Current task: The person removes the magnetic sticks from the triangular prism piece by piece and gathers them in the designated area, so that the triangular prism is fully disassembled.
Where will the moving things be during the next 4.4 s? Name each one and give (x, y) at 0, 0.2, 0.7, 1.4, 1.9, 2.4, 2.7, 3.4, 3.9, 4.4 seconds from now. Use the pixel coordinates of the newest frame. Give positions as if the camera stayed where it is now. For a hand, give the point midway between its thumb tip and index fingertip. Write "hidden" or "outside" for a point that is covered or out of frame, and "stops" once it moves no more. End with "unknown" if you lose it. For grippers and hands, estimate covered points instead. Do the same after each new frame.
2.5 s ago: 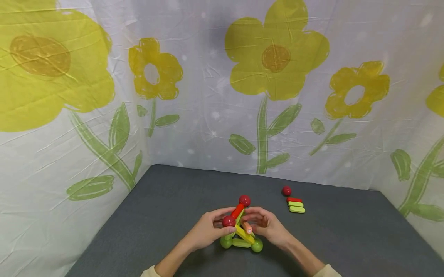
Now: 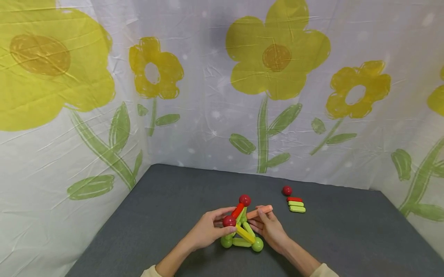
long salmon-pink magnetic stick: (259, 212) (260, 212) (264, 210) (276, 211) (290, 213) (298, 212) stops
right hand: (252, 206) (252, 206) (257, 204) (274, 201) (292, 207) (301, 211) (301, 211) (303, 209) (289, 196) (261, 190)

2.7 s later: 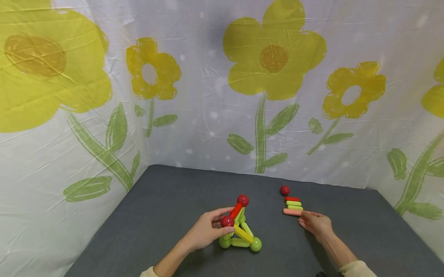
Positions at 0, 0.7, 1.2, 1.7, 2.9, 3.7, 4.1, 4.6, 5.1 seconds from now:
red magnetic ball: (243, 201) (243, 201) (243, 201) (243, 201) (243, 200) (245, 198) (258, 191) (272, 188) (291, 186)
right hand: (298, 211) (300, 209) (287, 196) (258, 190) (236, 196) (239, 191) (252, 186) (268, 184) (287, 182)

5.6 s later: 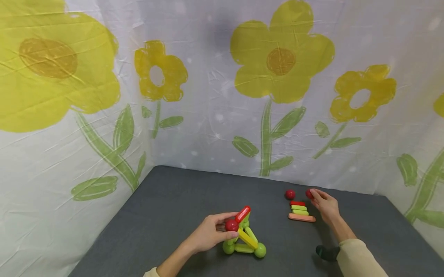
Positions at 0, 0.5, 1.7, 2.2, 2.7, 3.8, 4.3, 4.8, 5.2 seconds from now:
red magnetic ball: (310, 194) (304, 196) (300, 196) stops
short red magnetic stick: (243, 215) (243, 215) (243, 215) (243, 215) (243, 215) (242, 215) (242, 216) (254, 210) (274, 209)
right hand: (305, 189) (299, 191) (302, 189) (303, 180) (282, 188) (241, 208) (238, 209) (250, 203) (271, 201)

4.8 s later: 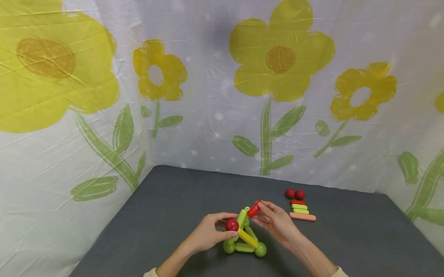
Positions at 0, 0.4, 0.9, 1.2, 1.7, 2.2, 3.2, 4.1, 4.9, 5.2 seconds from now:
short red magnetic stick: (255, 209) (274, 208) (297, 215) (302, 220) stops
right hand: (250, 203) (271, 200) (295, 208) (300, 212) (302, 216) (306, 218) (293, 220) (253, 217) (244, 210) (239, 212)

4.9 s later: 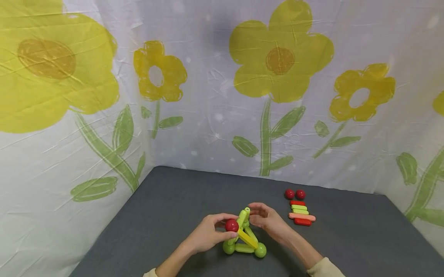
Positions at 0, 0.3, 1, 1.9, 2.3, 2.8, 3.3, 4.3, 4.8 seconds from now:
short lime-green magnetic stick: (247, 214) (247, 213) (250, 211) (265, 209) (279, 211) (291, 221) (300, 227) (304, 227) (304, 227)
right hand: (243, 210) (238, 212) (242, 209) (259, 203) (275, 204) (286, 212) (295, 220) (303, 225) (306, 224)

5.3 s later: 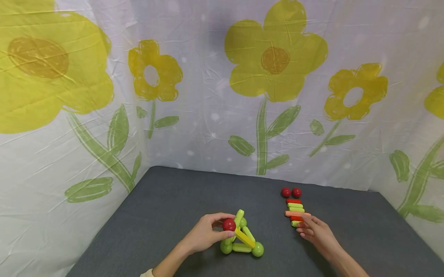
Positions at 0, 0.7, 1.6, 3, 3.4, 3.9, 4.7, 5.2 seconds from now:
long lime-green magnetic stick: (237, 223) (237, 223) (236, 223) (250, 213) (264, 213) (283, 218) (298, 229) (302, 230)
right hand: (294, 213) (250, 209) (232, 213) (246, 202) (261, 201) (281, 206) (300, 224) (304, 229)

